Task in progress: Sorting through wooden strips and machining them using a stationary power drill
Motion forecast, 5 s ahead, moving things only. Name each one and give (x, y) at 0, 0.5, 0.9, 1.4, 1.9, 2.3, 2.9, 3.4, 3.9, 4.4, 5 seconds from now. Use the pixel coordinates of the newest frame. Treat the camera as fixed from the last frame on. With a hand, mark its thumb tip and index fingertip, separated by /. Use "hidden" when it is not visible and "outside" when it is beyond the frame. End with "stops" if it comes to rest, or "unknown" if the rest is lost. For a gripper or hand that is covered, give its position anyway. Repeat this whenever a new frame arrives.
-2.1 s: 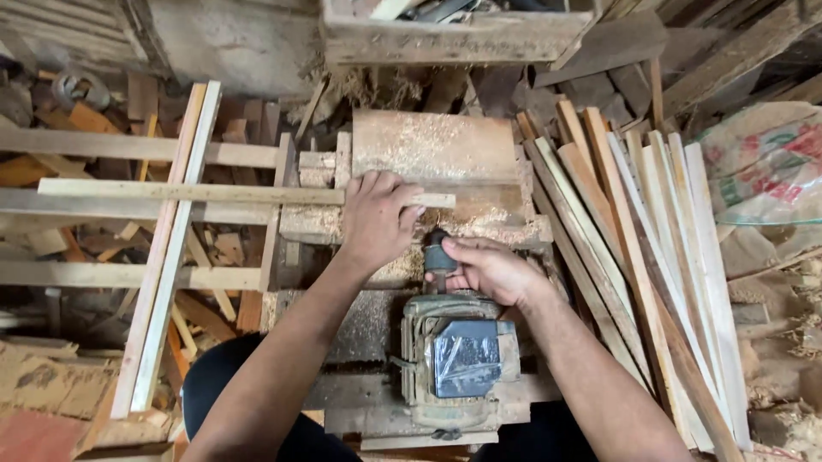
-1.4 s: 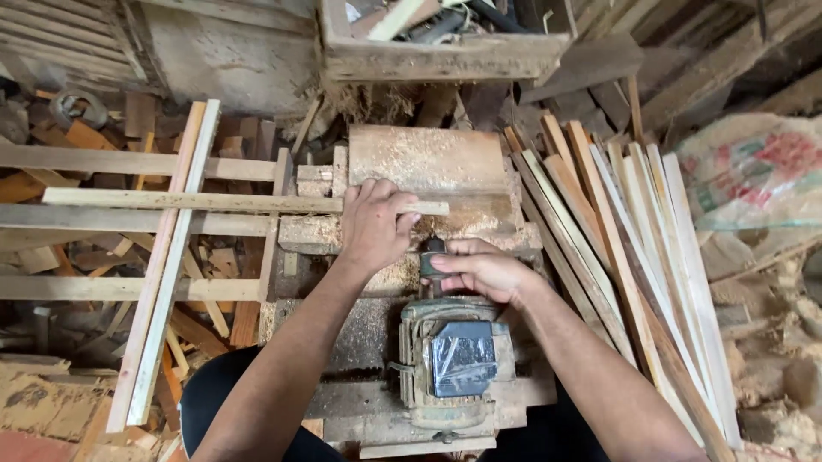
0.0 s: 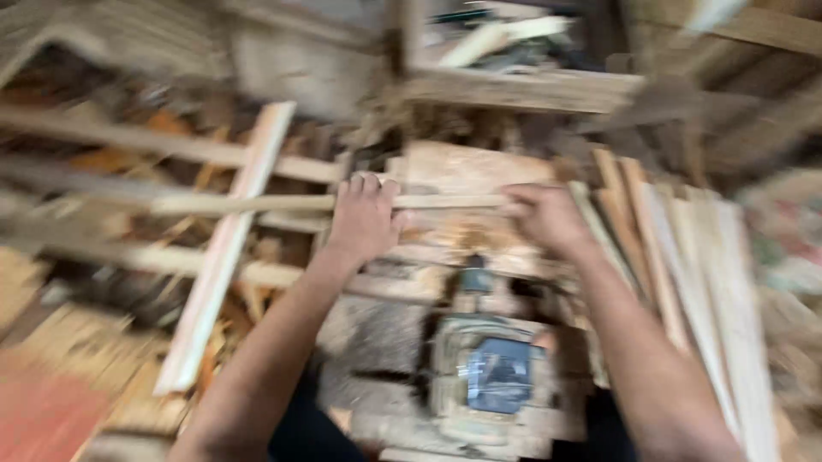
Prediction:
tan wooden strip: (334, 203) (252, 272) (251, 250) (262, 190) stops
light orange wooden strip: (658, 263) (658, 263) (658, 263) (658, 263) (658, 263) (658, 263) (658, 263) (673, 334) (671, 341) (671, 358) (629, 327)
left hand: (408, 220)/(393, 194) (260, 260)/(252, 242) (233, 276)/(223, 275) (432, 189)/(424, 125) (559, 146)/(537, 43) (582, 186)/(599, 132) (614, 316)/(617, 275) (669, 352)/(668, 307) (673, 316)/(649, 310) (717, 329)/(678, 318) (687, 335)/(657, 284)
right hand: (514, 213)/(501, 191) (264, 208)/(294, 209) (230, 221)/(260, 200) (432, 96)/(463, 5) outside (576, 67)/(577, 81) (654, 310)/(650, 301) (672, 337)/(677, 331) (665, 349)/(678, 332) (705, 360)/(682, 361) (707, 342)/(694, 349)

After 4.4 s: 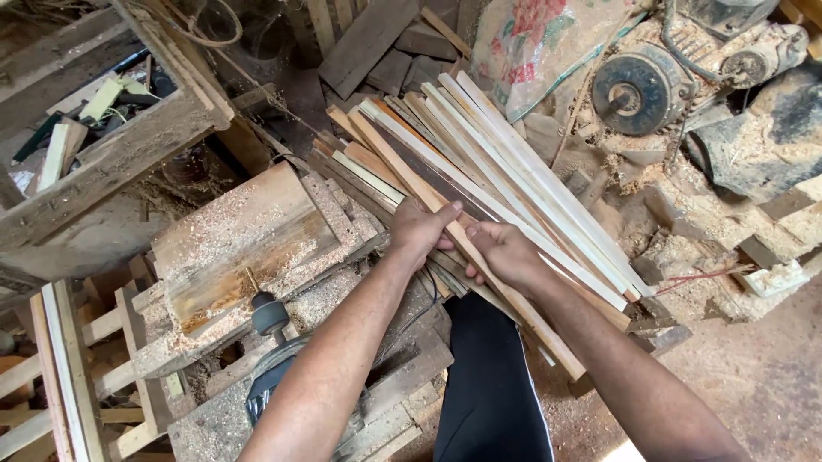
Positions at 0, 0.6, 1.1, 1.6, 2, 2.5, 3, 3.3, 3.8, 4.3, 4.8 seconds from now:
white wooden strip: hidden hidden (544, 200) (425, 195) (295, 232) (262, 241) (283, 232) (282, 231) (283, 229) (271, 237) (213, 150)
light orange wooden strip: (465, 241) (438, 235) (429, 217) stops
left hand: (455, 201)/(437, 210) (460, 215)/(414, 192) (499, 218)/(484, 196) (349, 166)/(342, 172) (120, 272)/(111, 271) (159, 312)/(142, 307) (183, 305)/(177, 292) (179, 302)/(175, 290) (178, 303)/(170, 288) (175, 317)/(168, 300) (189, 310)/(179, 286)
right hand: (466, 232)/(456, 244) (495, 200)/(500, 210) (517, 204)/(532, 190) (445, 216)/(435, 188) (316, 237)/(303, 215) (280, 243)/(267, 230) (281, 247)/(270, 234) (284, 246)/(273, 234) (282, 246)/(270, 232) (266, 236)/(281, 258) (185, 253)/(190, 226)

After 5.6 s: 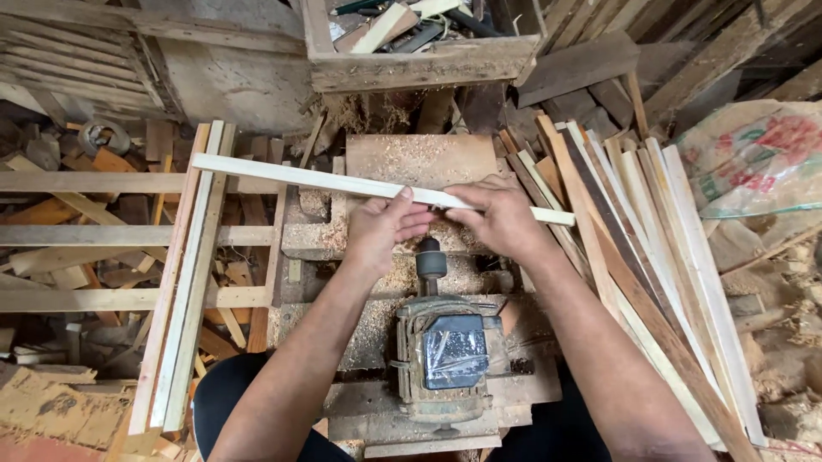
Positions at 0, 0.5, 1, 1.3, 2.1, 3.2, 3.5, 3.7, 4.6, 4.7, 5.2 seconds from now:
white wooden strip: (385, 190) (479, 197) (529, 198) (534, 196) (539, 195) (534, 196) (532, 199) (533, 200) (526, 201) stops
left hand: (409, 188)/(407, 203) (339, 182)/(302, 171) (398, 204)/(403, 196) (407, 204)/(409, 195) (415, 204)/(416, 199) (406, 203)/(409, 193) (408, 207)/(409, 195) (410, 207)/(408, 198) (402, 207)/(402, 200) stops
right hand: (451, 215)/(444, 192) (483, 212)/(476, 193) (460, 209)/(448, 189) (447, 206)/(449, 189) (450, 207)/(459, 197) (457, 208)/(465, 192) (452, 209)/(462, 198) (453, 209)/(463, 198) (456, 210)/(464, 195) (459, 207)/(471, 195) (452, 207)/(464, 196)

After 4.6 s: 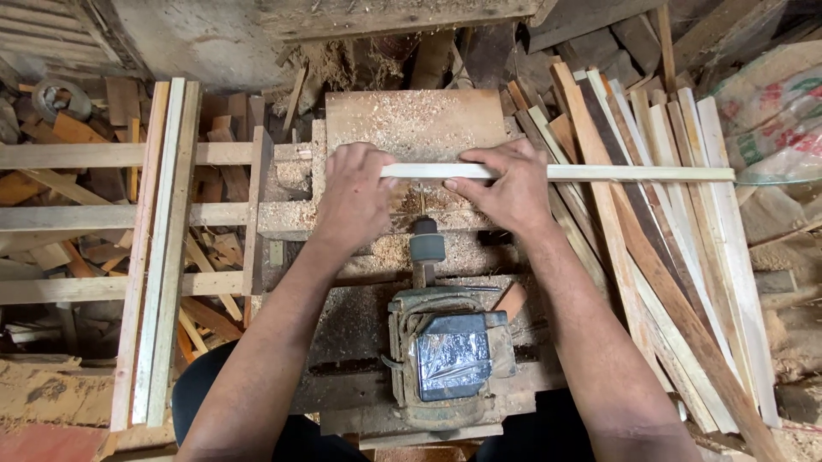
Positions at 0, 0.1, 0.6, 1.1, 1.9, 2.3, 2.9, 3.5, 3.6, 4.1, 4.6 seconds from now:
white wooden strip: (538, 172) (537, 170) (534, 172) (532, 170) (526, 169) (520, 169) (518, 171) (510, 165) (511, 167) (508, 170) (507, 172)

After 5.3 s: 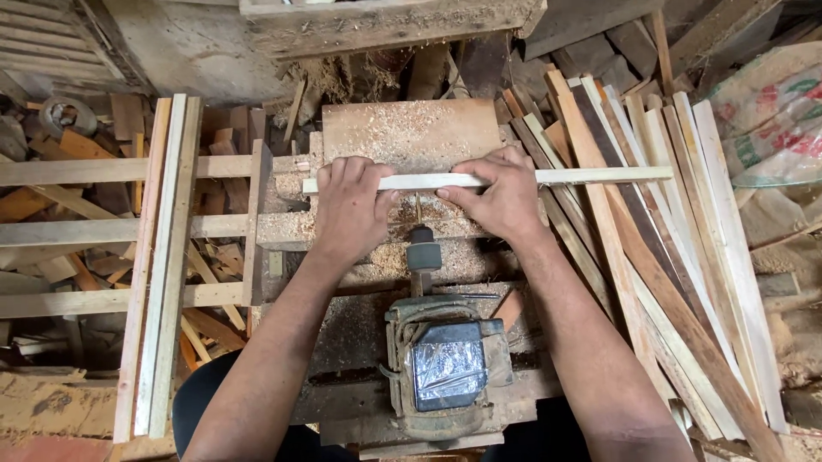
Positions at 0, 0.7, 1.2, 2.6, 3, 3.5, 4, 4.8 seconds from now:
white wooden strip: (488, 180) (487, 182) (482, 173) (470, 185) (453, 180) (451, 183) (451, 181) (433, 182)

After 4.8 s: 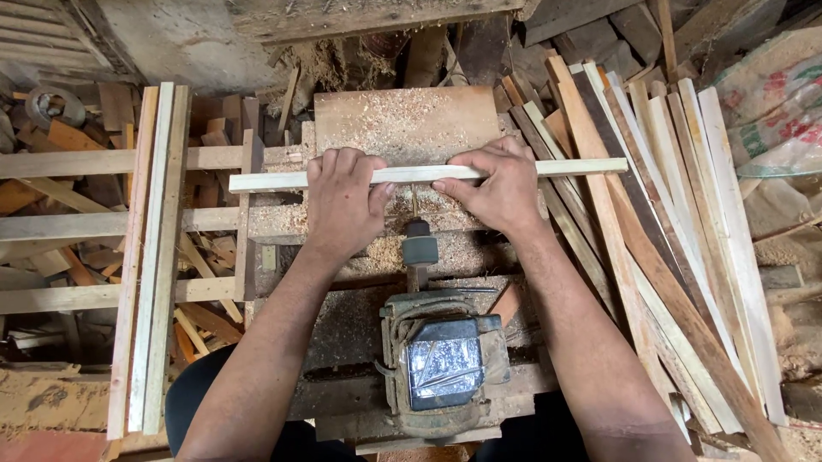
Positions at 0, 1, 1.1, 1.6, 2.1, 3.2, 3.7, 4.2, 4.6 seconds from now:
white wooden strip: (429, 173) (407, 173) (408, 172) (406, 178) (399, 174) (387, 181) (370, 176) (367, 178) (366, 182)

